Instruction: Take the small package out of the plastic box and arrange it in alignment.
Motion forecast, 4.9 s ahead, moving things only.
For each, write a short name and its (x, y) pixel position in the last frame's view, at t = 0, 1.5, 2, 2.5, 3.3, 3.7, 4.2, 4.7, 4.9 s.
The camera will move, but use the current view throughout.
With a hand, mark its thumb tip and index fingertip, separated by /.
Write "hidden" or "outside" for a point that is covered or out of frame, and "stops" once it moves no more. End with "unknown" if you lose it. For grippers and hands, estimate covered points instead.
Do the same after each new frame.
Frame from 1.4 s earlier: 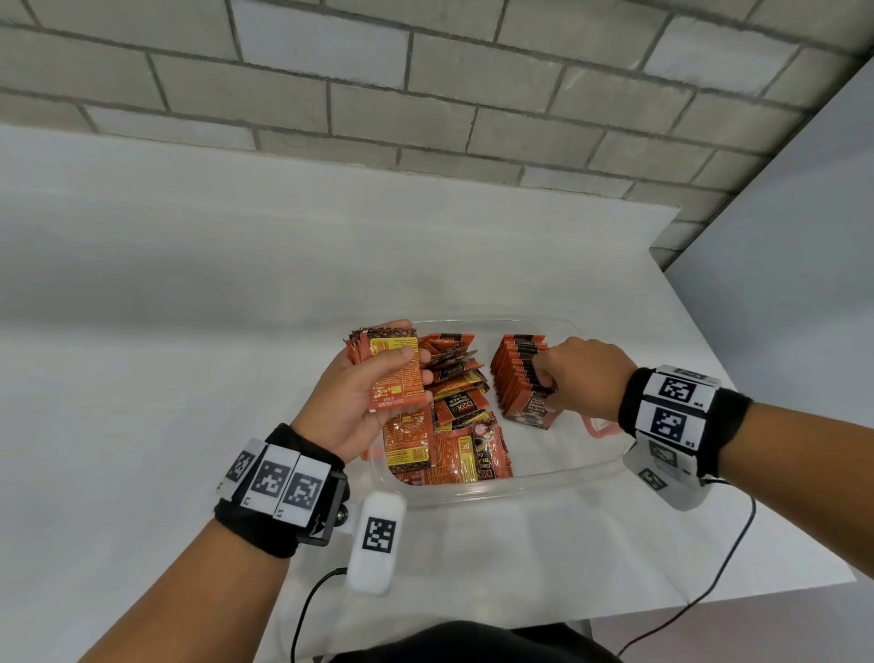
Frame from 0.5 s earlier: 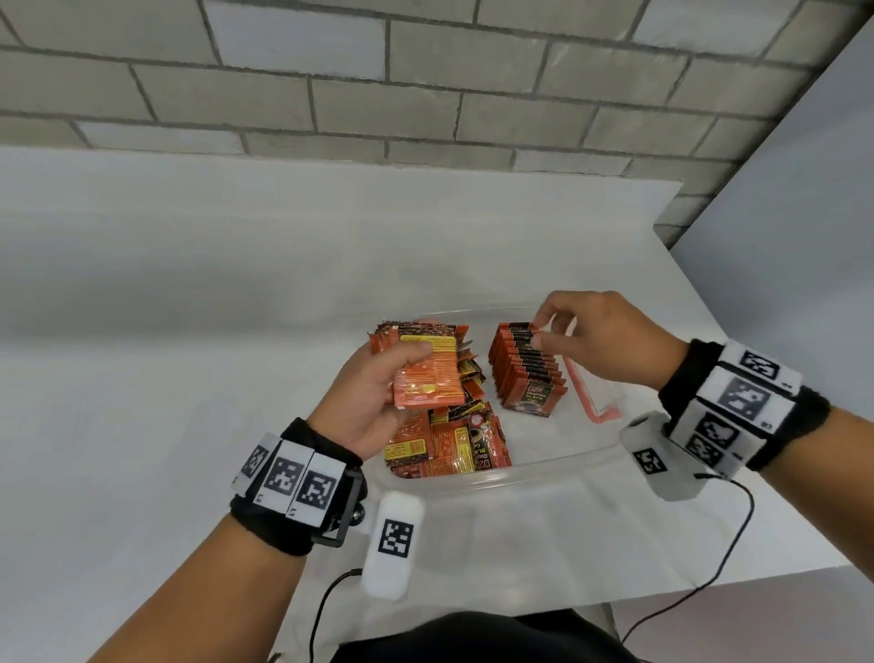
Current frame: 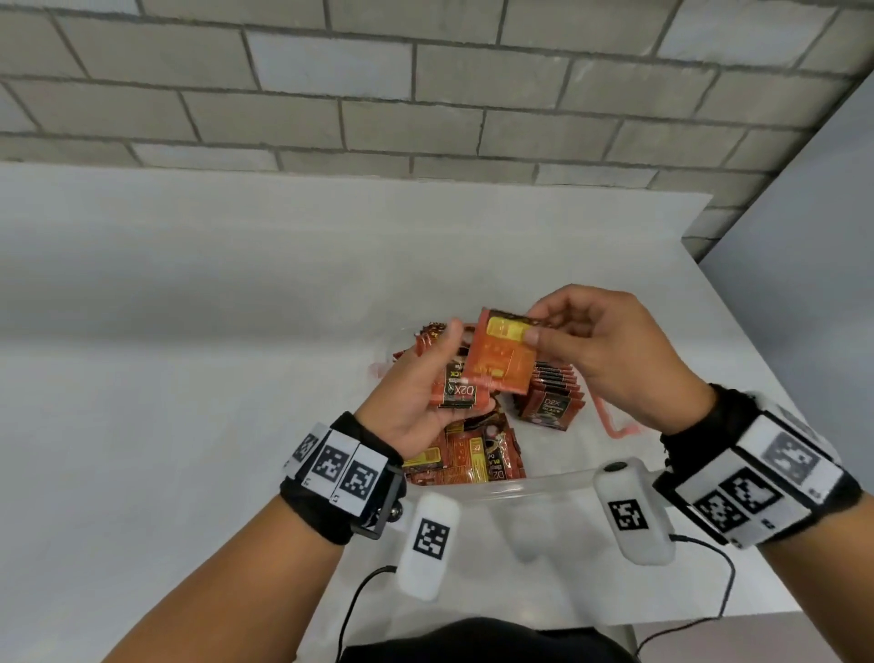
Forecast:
small stack of orange coffee sachets: (451, 375) (398, 380) (392, 386) (394, 384) (400, 382) (451, 379) (464, 384) (447, 369) (446, 376)
orange and black coffee sachet: (501, 351) (559, 416) (552, 417) stops
orange and black coffee sachet: hidden (402, 385) (396, 391) (398, 389) (403, 386) (469, 388) (525, 384) (500, 355) (517, 350)
left hand: (466, 320)/(490, 338) (421, 361)/(429, 357) (412, 367)/(422, 358) (413, 365)/(424, 354) (414, 354)/(426, 352) (477, 371)/(478, 345) (503, 391)/(509, 346) (485, 372)/(474, 329) (480, 374)/(469, 337)
right hand: (521, 335)/(524, 322) (576, 405)/(572, 412) (578, 401)/(578, 411) (572, 391)/(575, 396) (561, 396)/(571, 380) (485, 382)/(491, 341) (508, 340)/(496, 327) (530, 355)/(527, 344) (548, 349)/(546, 339)

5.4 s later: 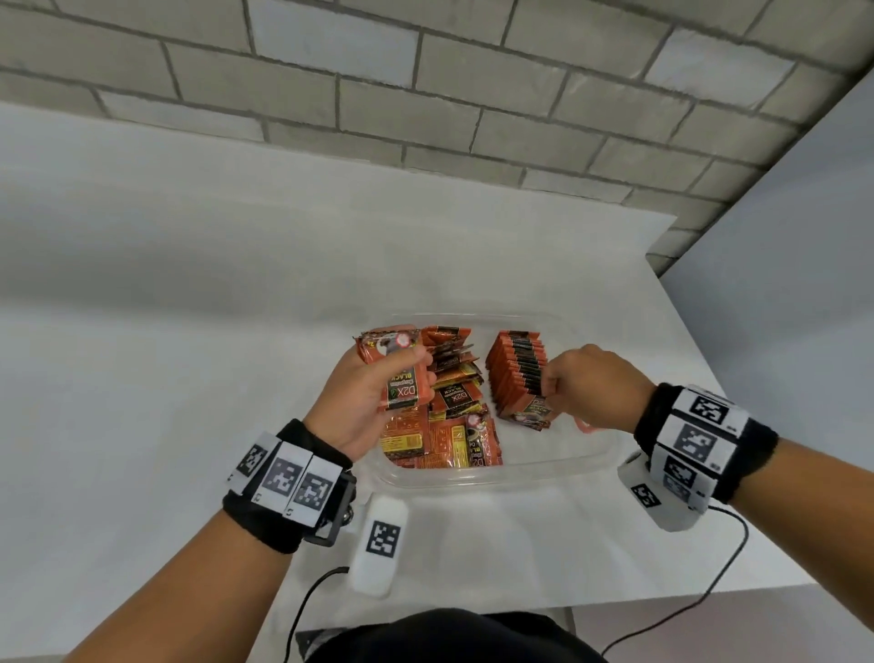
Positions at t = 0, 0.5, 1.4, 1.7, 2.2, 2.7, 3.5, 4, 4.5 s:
small stack of orange coffee sachets: (395, 366) (398, 367) (441, 364) (467, 365) (464, 341) (444, 346) (401, 356) stops
orange and black coffee sachet: (400, 373) (402, 372) (452, 369) (494, 366) (514, 331) (531, 339) (529, 423) stops
orange and black coffee sachet: hidden hidden hidden hidden hidden (448, 350) (405, 360) stops
left hand: (425, 348)/(430, 340) (423, 348)/(431, 340) (459, 345)/(466, 334) (505, 343)/(510, 336) (504, 341)/(506, 310) (470, 343)/(478, 314) (413, 355)/(429, 319) stops
right hand: (553, 393)/(554, 407) (554, 386)/(560, 397) (508, 351)/(506, 345) (509, 350)/(505, 325) (534, 342)/(535, 323) (543, 341)/(540, 327) (548, 411)/(549, 412) (550, 397)/(554, 405) (543, 409)/(538, 394)

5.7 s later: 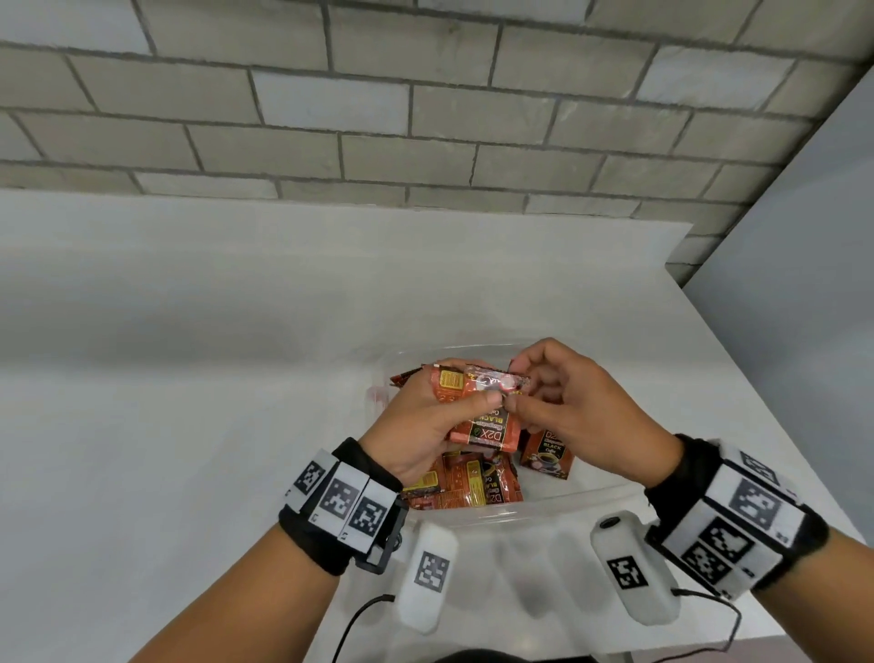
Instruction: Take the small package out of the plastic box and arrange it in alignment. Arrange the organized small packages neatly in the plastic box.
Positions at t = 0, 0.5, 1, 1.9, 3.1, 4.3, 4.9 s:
small stack of orange coffee sachets: (463, 401) (461, 387) (440, 391) (386, 401) (389, 400) (510, 354) (534, 346)
orange and black coffee sachet: (488, 411) (506, 390) (530, 374) (549, 460) (547, 450) (560, 445) (560, 445)
left hand: (499, 393)/(502, 375) (487, 382)/(499, 365) (454, 369)/(468, 348) (394, 374)/(408, 350) (399, 374)/(416, 363) (501, 347)/(507, 346) (533, 364)/(546, 347)
right hand: (505, 401)/(508, 374) (529, 404)/(531, 384) (560, 381)/(559, 372) (568, 444)/(570, 441) (561, 430)/(559, 421) (527, 358)/(535, 354) (549, 368)/(561, 333)

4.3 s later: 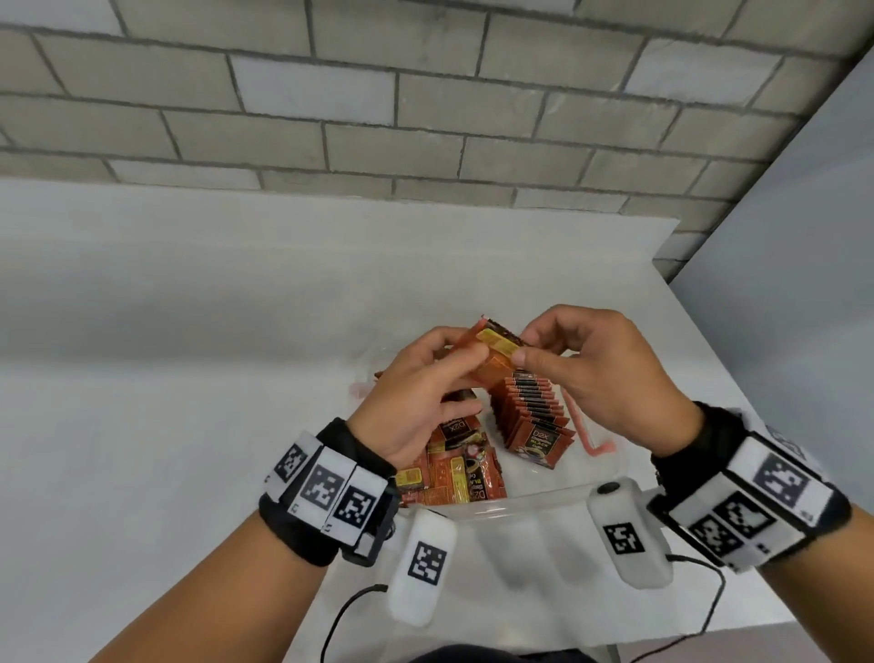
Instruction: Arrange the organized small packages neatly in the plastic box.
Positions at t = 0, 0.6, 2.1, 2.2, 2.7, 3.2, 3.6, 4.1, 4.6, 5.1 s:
small stack of orange coffee sachets: (492, 351) (518, 343) (545, 455) stops
left hand: (484, 344)/(491, 342) (516, 360)/(529, 344) (528, 365)/(526, 387) (527, 370)/(525, 389) (531, 372)/(511, 390) (529, 376)/(522, 396) (527, 372)/(531, 396) (535, 374)/(533, 397) (538, 374)/(537, 395) (481, 345)/(485, 352)
right hand: (510, 355)/(518, 351) (532, 364)/(545, 329) (562, 435)/(561, 440) (562, 434)/(563, 440) (556, 435)/(561, 437) (557, 421)/(564, 406) (574, 400)/(575, 387) (565, 397)/(568, 388) (562, 398)/(567, 383) (567, 393)/(571, 372)

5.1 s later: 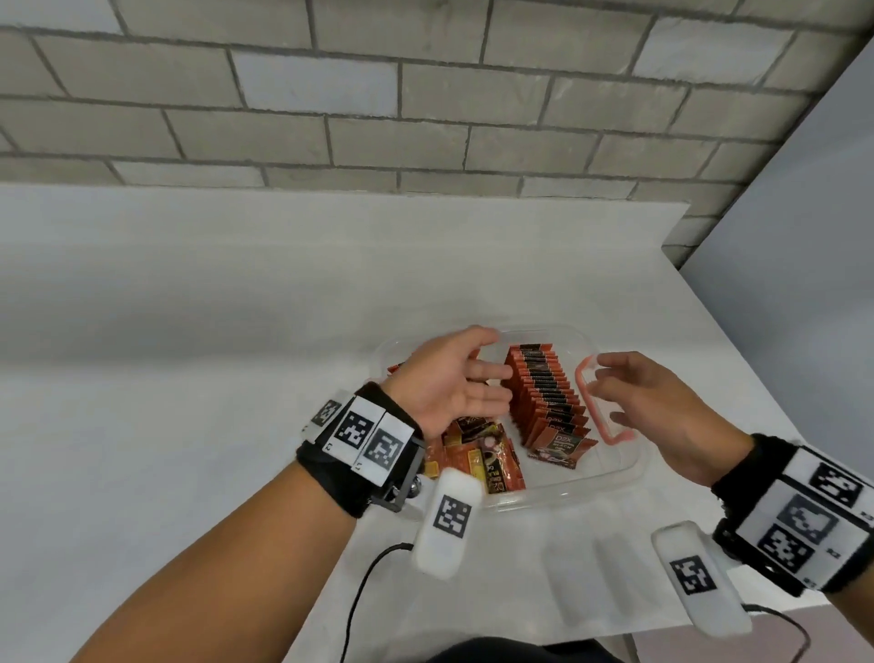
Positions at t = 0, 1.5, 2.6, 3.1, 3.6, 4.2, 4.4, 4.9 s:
thick bundle of orange coffee sachets: (471, 462) (468, 460) (417, 452) (438, 432) (485, 363) (513, 383) (522, 377) (513, 373)
left hand: (497, 336)/(500, 343) (378, 386)/(375, 355) (377, 386)/(365, 358) (367, 369)/(354, 358) (477, 325)/(463, 316) (505, 377)/(533, 356) (510, 373)/(532, 358) (507, 359)/(522, 347)
right hand: (584, 382)/(587, 361) (480, 454)/(467, 422) (417, 454)/(424, 421) (444, 432)/(438, 392) (492, 367)/(484, 324) (514, 387)/(522, 311) (519, 385)/(544, 300) (515, 378)/(508, 322)

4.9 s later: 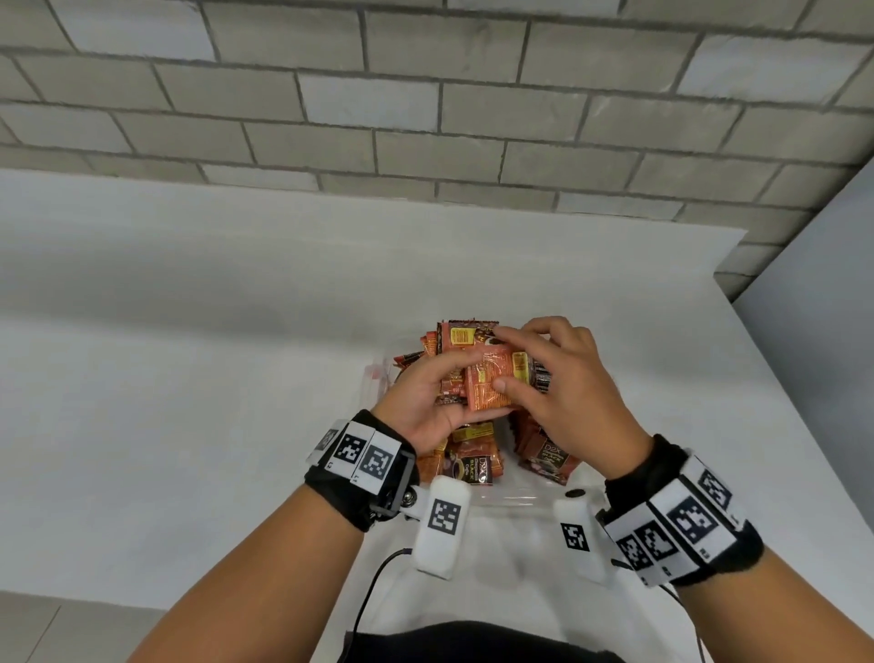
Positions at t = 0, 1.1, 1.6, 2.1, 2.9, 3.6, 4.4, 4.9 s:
left hand: (486, 356)/(505, 347) (478, 369)/(481, 353) (480, 350)/(499, 362) (483, 356)/(500, 342) (496, 331)/(517, 333) (511, 363)/(523, 311) (505, 345)/(522, 312) (492, 338)/(515, 317)
right hand: (495, 377)/(495, 323) (521, 360)/(510, 345) (528, 362)/(522, 343) (522, 370)/(518, 347) (474, 347)/(469, 330) (443, 409)/(462, 289) (468, 400)/(467, 305) (497, 341)/(508, 289)

